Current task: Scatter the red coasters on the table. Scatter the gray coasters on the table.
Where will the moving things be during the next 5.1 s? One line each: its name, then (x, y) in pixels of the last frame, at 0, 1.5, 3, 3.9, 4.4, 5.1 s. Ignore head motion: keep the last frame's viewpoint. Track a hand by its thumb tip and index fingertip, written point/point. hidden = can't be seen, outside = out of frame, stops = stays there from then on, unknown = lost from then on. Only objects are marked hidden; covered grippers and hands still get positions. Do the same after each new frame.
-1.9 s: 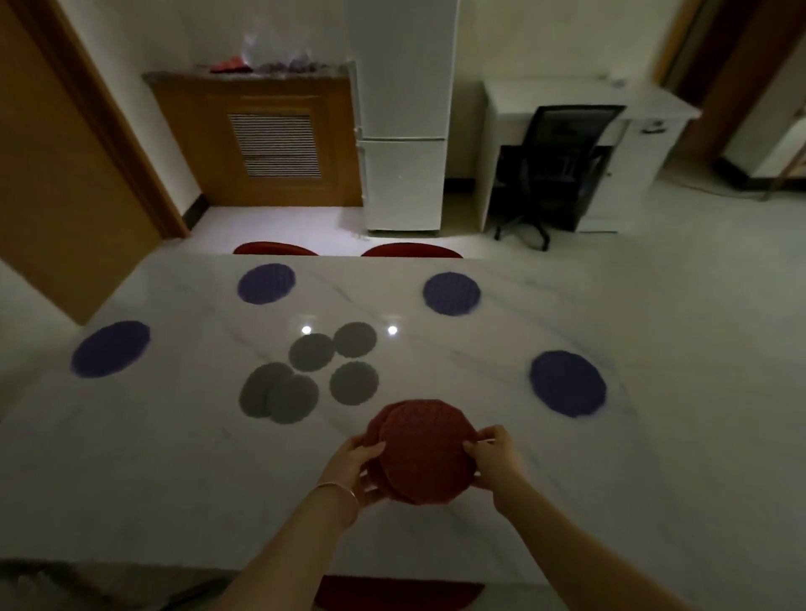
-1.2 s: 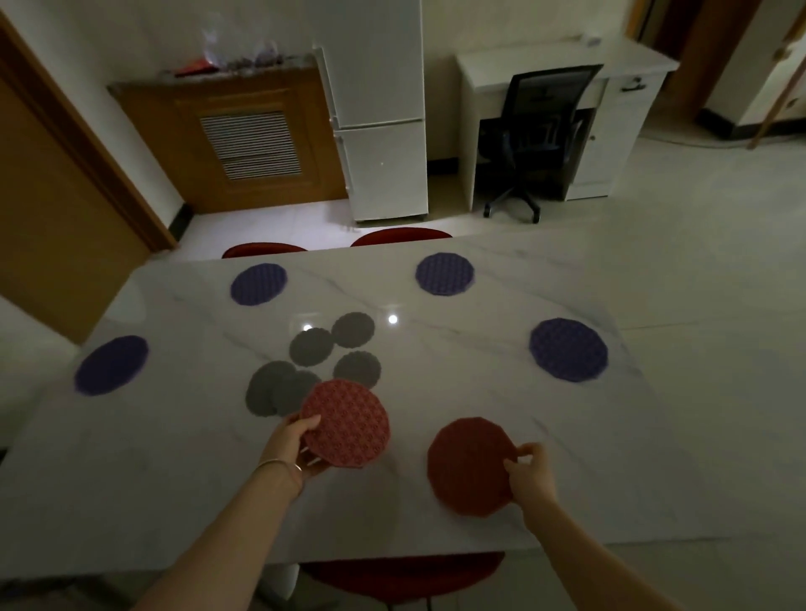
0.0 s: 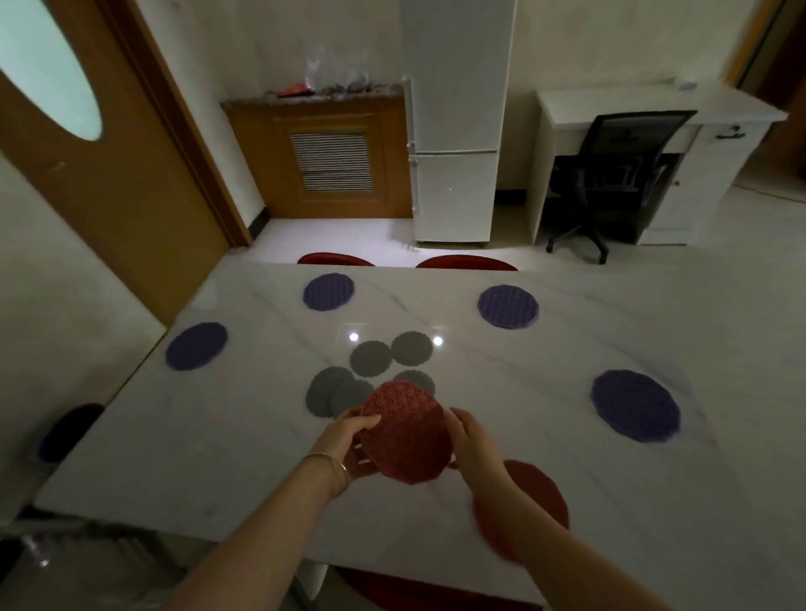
red coaster: (405, 431) (197, 447) (215, 427) stops
gray scalloped coaster: (414, 382) (414, 382) (414, 382) (414, 382) (407, 388) (413, 399)
gray scalloped coaster: (350, 397) (350, 397) (350, 397) (351, 385) (346, 374) (309, 378)
gray scalloped coaster: (329, 388) (329, 388) (329, 388) hidden hidden (309, 403)
gray scalloped coaster: (315, 401) (315, 401) (315, 401) (342, 411) (340, 391) (303, 405)
left hand: (382, 421)/(382, 410) (197, 455)/(208, 430) (337, 386)/(321, 366) (339, 392)/(336, 382) (336, 376)/(333, 371) (299, 379)/(295, 375)
right hand: (444, 416)/(445, 413) (239, 463)/(264, 438) (364, 407)/(394, 390) (352, 396)/(377, 385) (396, 380)/(403, 372) (398, 399)/(433, 380)

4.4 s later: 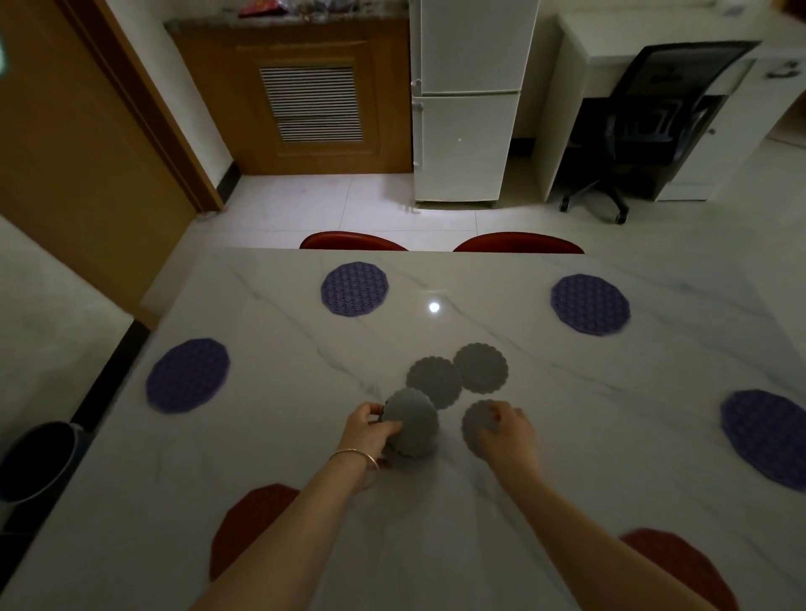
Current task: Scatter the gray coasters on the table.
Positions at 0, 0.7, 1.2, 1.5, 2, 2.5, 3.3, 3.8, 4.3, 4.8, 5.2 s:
gray scalloped coaster: (435, 380) (435, 380) (435, 380) (435, 380) (435, 380) (435, 380) (435, 380) (435, 380) (429, 383) (429, 389) (415, 365)
gray scalloped coaster: (481, 367) (481, 367) (481, 367) (481, 367) (481, 367) (477, 367) (423, 384) (415, 407) (381, 409) (350, 416) (355, 415)
gray scalloped coaster: (487, 428) (490, 437) (421, 397) (416, 422) (425, 418) (375, 417) (375, 393) hidden hidden hidden hidden
gray scalloped coaster: (411, 420) (363, 430) (378, 420) hidden hidden hidden hidden hidden hidden hidden hidden
gray scalloped coaster: hidden (369, 465) (389, 454) hidden hidden hidden hidden hidden hidden hidden hidden
gray scalloped coaster: (411, 450) (369, 475) (391, 465) hidden hidden hidden hidden hidden hidden hidden hidden
left hand: (399, 424)/(392, 416) (350, 434)/(343, 428) (370, 427)/(366, 418) (380, 416)/(388, 409) (393, 435)/(390, 415) (355, 429)/(346, 412) (369, 412)/(360, 392) (391, 415)/(386, 397) (358, 425)/(350, 404) (327, 435)/(319, 415) (334, 433)/(323, 414)
right hand: (480, 424)/(483, 409) (479, 446)/(520, 415) (430, 397)/(440, 389) (430, 418)/(440, 412) (435, 408)/(446, 398) (465, 373)/(491, 336) (437, 368)/(436, 361) (425, 392)/(425, 379) (429, 380)/(441, 352) (418, 402)/(453, 359) (425, 364)/(434, 356)

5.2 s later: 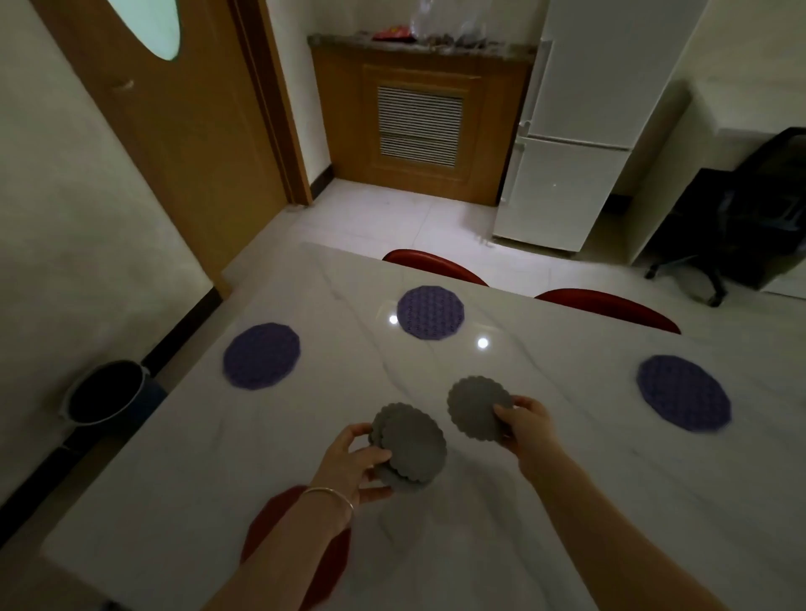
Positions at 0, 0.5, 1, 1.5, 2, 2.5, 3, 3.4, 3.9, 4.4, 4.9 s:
gray scalloped coaster: (480, 407) (493, 474) (538, 589) outside (395, 592) (402, 608) outside stops
gray scalloped coaster: (413, 443) hidden hidden hidden (271, 559) (290, 568) outside outside outside outside outside
left hand: (390, 456)/(383, 433) (452, 480)/(446, 452) (485, 585)/(484, 547) outside/(407, 609) (235, 573)/(231, 536) (258, 580)/(255, 545) outside/(410, 576) outside outside outside outside
right hand: (492, 410)/(502, 403) (510, 474)/(518, 472) (563, 593)/(587, 562) outside (403, 610)/(415, 576) outside/(428, 599) outside/(509, 609) outside outside outside outside

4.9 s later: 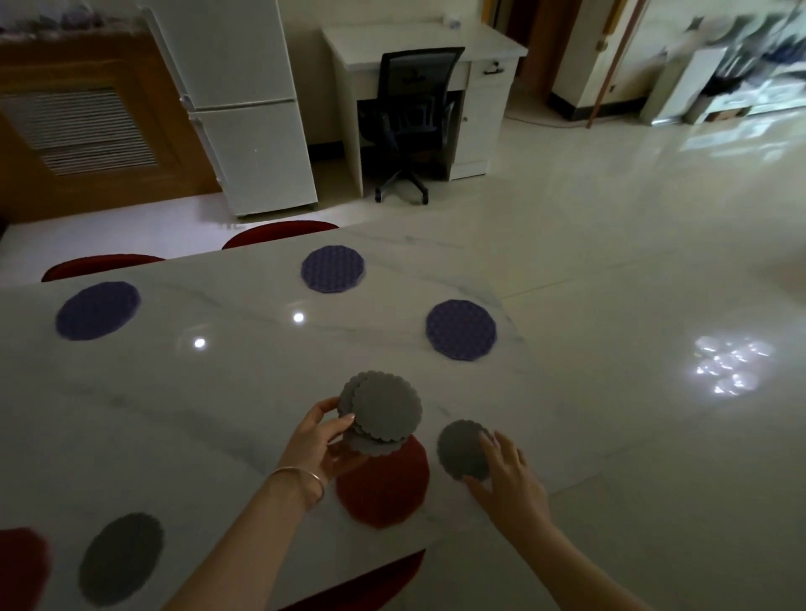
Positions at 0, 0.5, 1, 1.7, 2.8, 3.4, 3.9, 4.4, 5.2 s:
gray scalloped coaster: (385, 407) (492, 325) (518, 288) (425, 269) (421, 281) (429, 281) (441, 289) stops
gray scalloped coaster: hidden hidden hidden (408, 266) (454, 326) (459, 306) (435, 210) (369, 147) (220, 168)
gray scalloped coaster: hidden hidden hidden hidden (480, 322) (486, 305) hidden hidden hidden
left hand: (354, 419)/(352, 403) (491, 326)/(486, 315) (523, 286)/(514, 276) (420, 278)/(410, 269) (471, 334)/(459, 335) (475, 315)/(464, 314) (440, 217)/(426, 218) (379, 146)/(369, 149) (226, 166)/(218, 175)
right hand: (465, 472)/(483, 429) (497, 347)/(515, 287) (550, 297)/(543, 250) (458, 274)/(432, 235) (458, 279)/(419, 260) (462, 273)/(428, 256) (475, 209)/(418, 188) (392, 146)/(358, 136) (247, 154)/(202, 161)

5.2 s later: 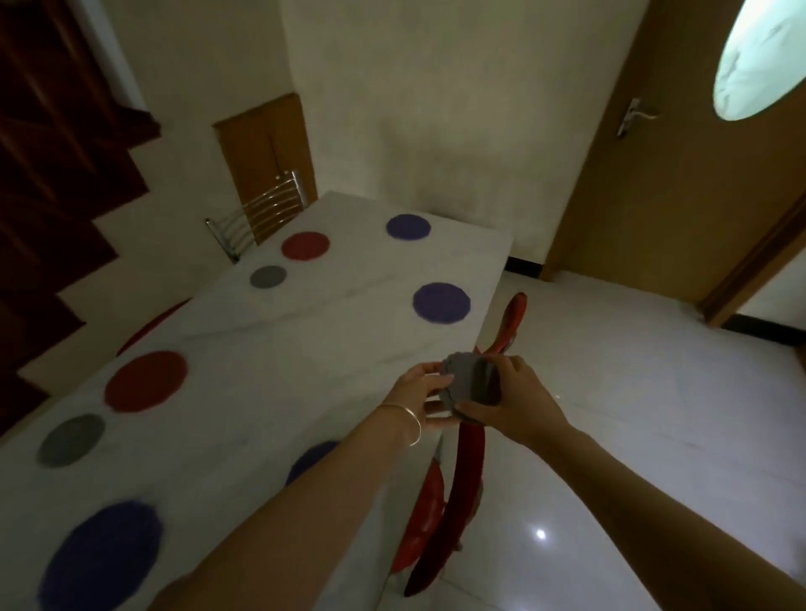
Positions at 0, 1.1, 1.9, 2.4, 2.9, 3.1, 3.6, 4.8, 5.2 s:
gray scalloped coaster: (474, 383) (378, 386) (383, 399) stops
gray scalloped coaster: hidden (319, 452) (339, 470) (389, 331) (442, 254) (446, 245) (455, 263) (457, 283) (457, 283)
gray scalloped coaster: hidden hidden hidden hidden hidden hidden (441, 263) (434, 194) (401, 186)
left hand: (455, 380)/(452, 372) (318, 457)/(310, 456) (337, 475)/(330, 474) (388, 331)/(380, 329) (450, 244)/(445, 241) (450, 232)/(449, 232) (434, 271)/(434, 268) (425, 203)/(425, 200) (396, 193)/(391, 191)
right hand: (453, 405)/(476, 359) (389, 400)/(379, 371) (394, 418)/(374, 390) (418, 333)/(388, 298) (474, 249)/(443, 224) (477, 236)/(447, 214) (473, 259)/(453, 241) (448, 203)/(429, 186) (414, 192)/(395, 181)

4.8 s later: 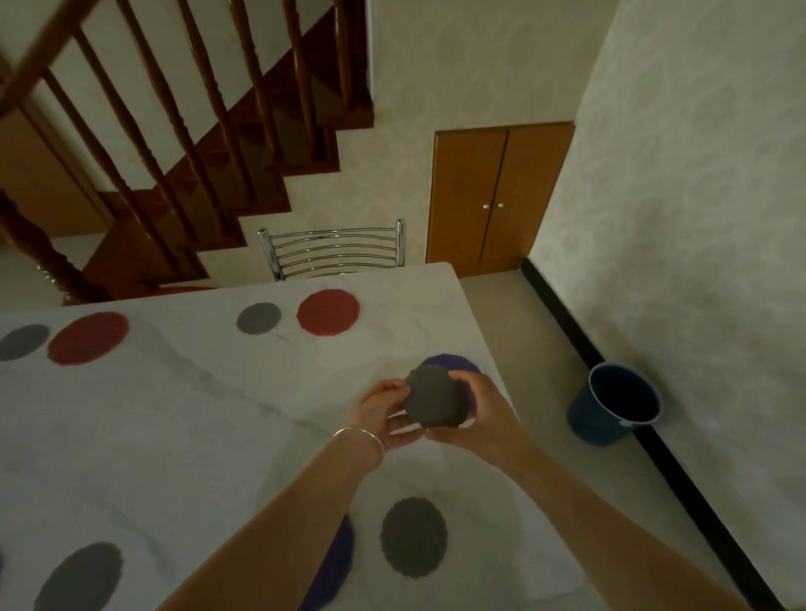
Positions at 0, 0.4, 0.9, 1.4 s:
gray scalloped coaster: (435, 396) (461, 329) (438, 308) (429, 320)
left hand: (410, 396)/(406, 392) (442, 333)/(438, 326) (440, 314)/(428, 295) (431, 329)/(423, 316)
right hand: (427, 433)/(447, 374) (466, 353)/(464, 315) (436, 321)/(438, 290) (434, 336)/(432, 317)

